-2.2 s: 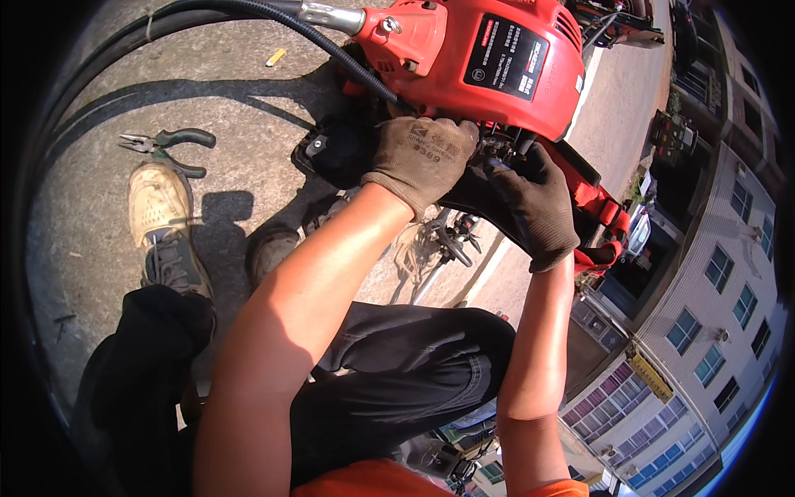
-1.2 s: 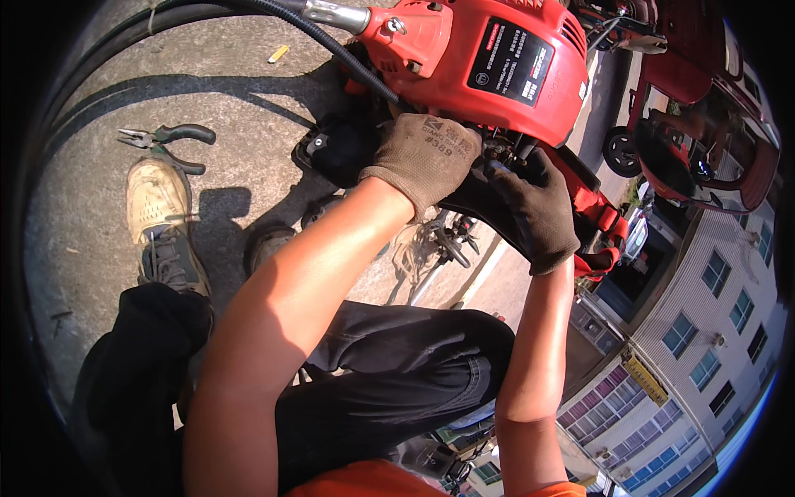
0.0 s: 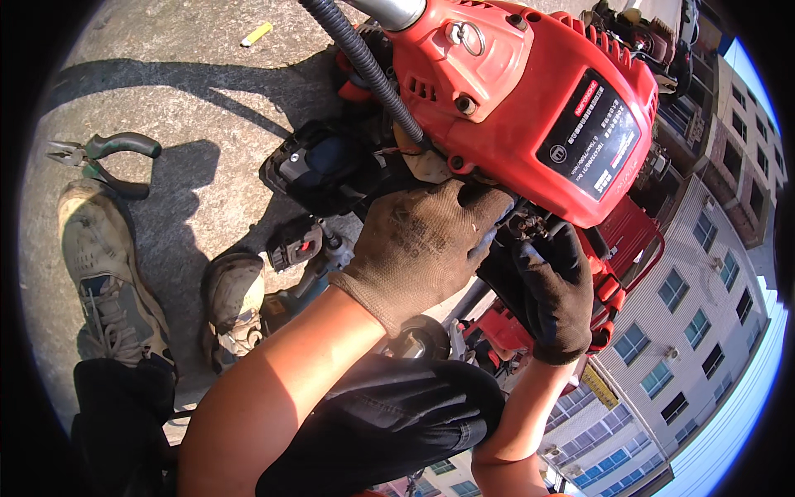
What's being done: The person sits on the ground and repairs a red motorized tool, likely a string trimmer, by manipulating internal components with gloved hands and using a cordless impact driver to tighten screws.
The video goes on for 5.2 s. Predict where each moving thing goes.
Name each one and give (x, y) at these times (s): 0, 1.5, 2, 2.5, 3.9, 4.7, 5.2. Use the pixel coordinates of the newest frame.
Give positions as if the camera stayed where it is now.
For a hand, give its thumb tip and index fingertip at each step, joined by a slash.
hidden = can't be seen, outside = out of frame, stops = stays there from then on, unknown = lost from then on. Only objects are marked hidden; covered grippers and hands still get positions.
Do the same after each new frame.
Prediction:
red backpack trimmer engine: (547, 112) (544, 115) (544, 110) (548, 111) (540, 116) (551, 124) (568, 156)
left hand: (487, 236)/(497, 198) (480, 207)/(476, 200) (481, 204)/(477, 199) (476, 205)/(471, 204) (480, 215)/(463, 196) (473, 207)/(464, 169) (361, 236)/(348, 174)
right hand: (524, 254)/(529, 214) (524, 244)/(534, 202) (520, 241)/(528, 202) (524, 238)/(531, 200) (531, 253)/(535, 211) (541, 243)/(526, 216) (597, 234)/(582, 197)

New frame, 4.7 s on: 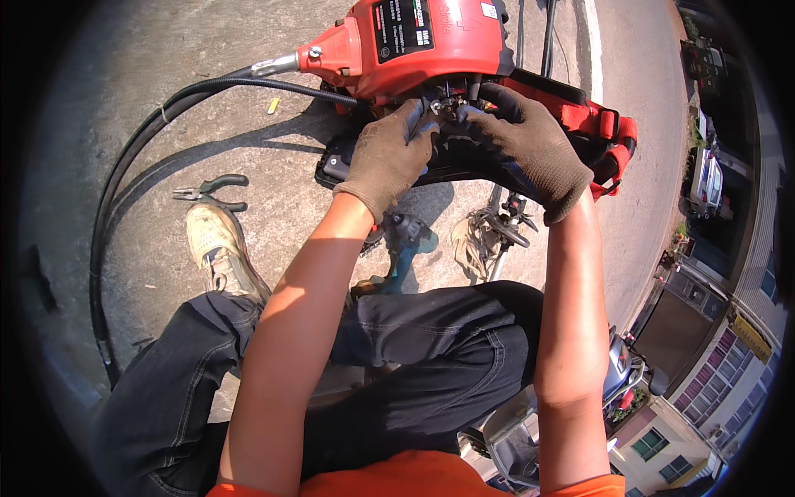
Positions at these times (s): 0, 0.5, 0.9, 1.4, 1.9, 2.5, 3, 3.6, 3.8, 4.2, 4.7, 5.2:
red backpack trimmer engine: (422, 43) (420, 48) (461, 60) (465, 55) (438, 31) (449, 40) (450, 43) (455, 47) (451, 46) (444, 51) (443, 50) (424, 48)
left hand: (431, 127)/(419, 109) (349, 169)/(338, 144) (336, 164)/(312, 152) (323, 153)/(296, 136) (393, 115)/(401, 72) (427, 87)/(494, 20) (416, 68)/(483, 9) (430, 74)/(491, 17) (432, 71)/(499, 13) (424, 95)/(498, 21) (397, 79)/(445, 24) (372, 126)/(356, 126)
right hand: (467, 113)/(470, 109) (482, 71)/(494, 65) (666, 69)/(637, 44) (659, 128)/(634, 87) (425, 139)/(459, 124) (436, 115)/(461, 111) (436, 111)/(459, 107) (437, 100)/(469, 98) (431, 94)/(464, 92) (428, 106)/(459, 101) (382, 145)/(397, 140) (334, 180)/(342, 162)

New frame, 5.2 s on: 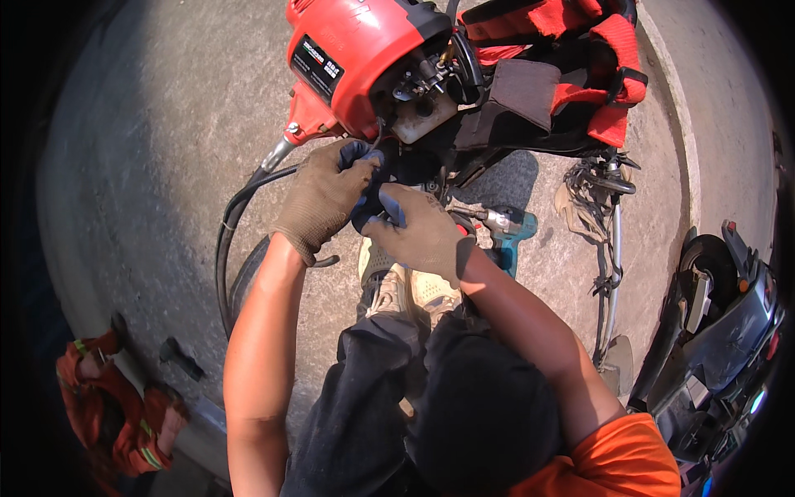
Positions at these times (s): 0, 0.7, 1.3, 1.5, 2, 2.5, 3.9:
red backpack trimmer engine: (360, 56) (360, 56) (360, 56) (360, 56) (360, 56) (360, 56) (312, 34)
black air filter base with red lever: (462, 226) (462, 226) (456, 232) (456, 232) (459, 239) (448, 141) (466, 109)
left hand: (373, 161)/(369, 163) (370, 168)/(357, 153) (380, 182)/(368, 166) (386, 185)/(374, 167) (378, 186)/(363, 163) (364, 177)/(354, 142) (407, 42)/(410, 28)
right hand: (370, 222)/(377, 198) (535, 204)/(524, 198) (440, 256)/(476, 214) (439, 250)/(478, 214) (435, 261)/(474, 213) (418, 168)/(466, 122) (443, 135)/(479, 98)

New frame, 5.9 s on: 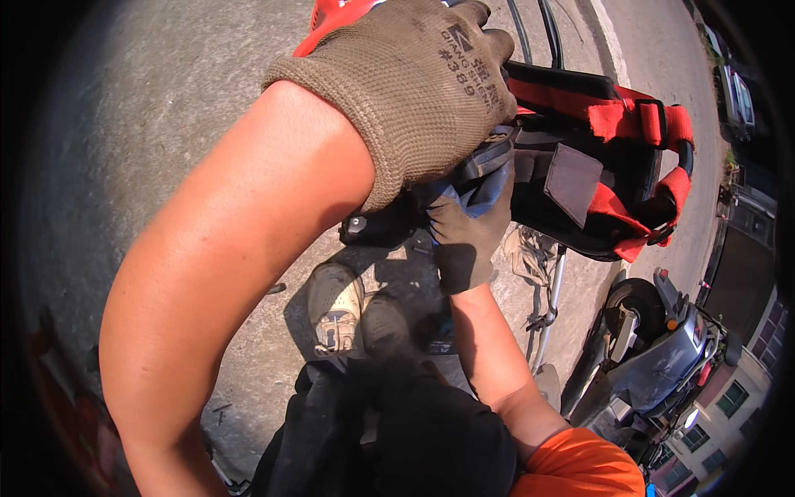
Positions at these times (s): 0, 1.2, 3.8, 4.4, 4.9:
red backpack trimmer engine: (342, 19) (401, 100) (309, 77) (376, 74) (378, 54)
black air filter base with red lever: (484, 159) (458, 156) hidden (309, 5) (309, 5)
left hand: (468, 107)/(476, 83) (494, 31)/outside (326, 13)/outside (408, 139)/(391, 131) (347, 118)/(307, 120)
right hand: (420, 176)/(495, 132) (419, 173)/(469, 127) outside (505, 224)/(513, 197) (505, 249)/(519, 214)

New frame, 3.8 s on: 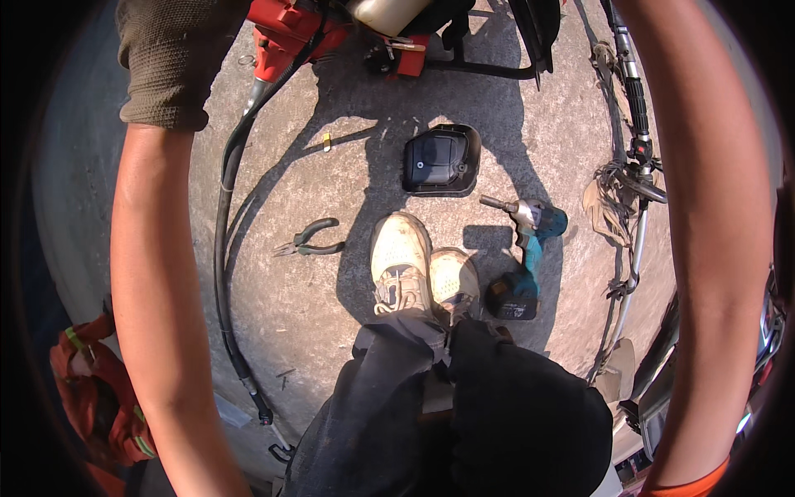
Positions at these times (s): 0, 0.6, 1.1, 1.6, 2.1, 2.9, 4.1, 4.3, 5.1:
red backpack trimmer engine: (304, 25) outside outside outside outside (389, 20) outside stops
teal cordless impact driver: (529, 248) (529, 248) (529, 248) (529, 248) (529, 248) (529, 248) (594, 238) (575, 223) (525, 229)
right hand: outside (557, 137)/(562, 107) (563, 171)/(574, 128) outside outside (551, 45)/(550, 38) (570, 265)/(574, 222) (565, 258)/(556, 209) (509, 255)/(506, 212)

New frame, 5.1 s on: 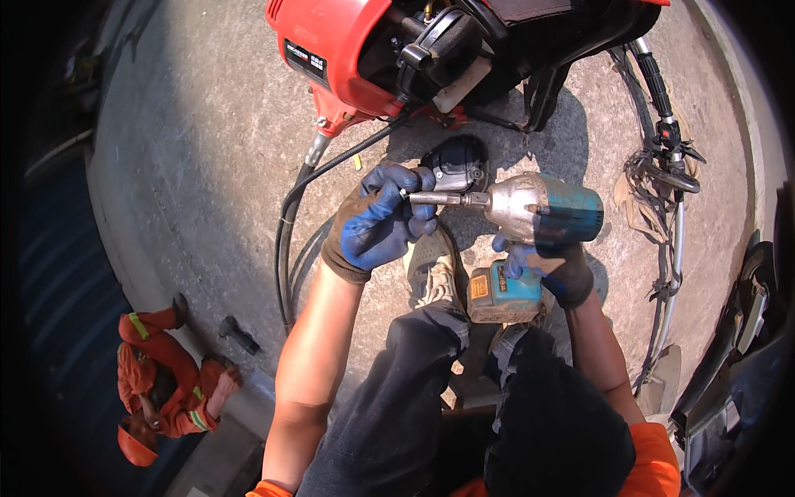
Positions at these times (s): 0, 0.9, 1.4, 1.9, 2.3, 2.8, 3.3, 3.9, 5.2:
red backpack trimmer engine: (342, 43) (342, 43) (342, 43) (342, 43) (342, 43) (342, 43) (364, 18) (369, 15) (350, 39)
teal cordless impact driver: (534, 234) (530, 231) (523, 232) (513, 197) (507, 186) (517, 177) (517, 174) (516, 169) (567, 191)
left hand: (386, 185)/(403, 183) (416, 174)/(433, 167) (434, 168)/(458, 161) (442, 81)/(477, 80) (438, 99)/(463, 86) (383, 39)/outside (419, 64)/outside (422, 64)/outside (412, 151)/(388, 101)
right hand: (516, 259)/(516, 217) (531, 246)/(509, 222) (535, 237)/(496, 242) (523, 188)/(489, 187) (505, 175)/(482, 172) (506, 183)/(487, 160) (497, 185)/(495, 152) (496, 184)/(494, 149) (550, 192)/(530, 170)

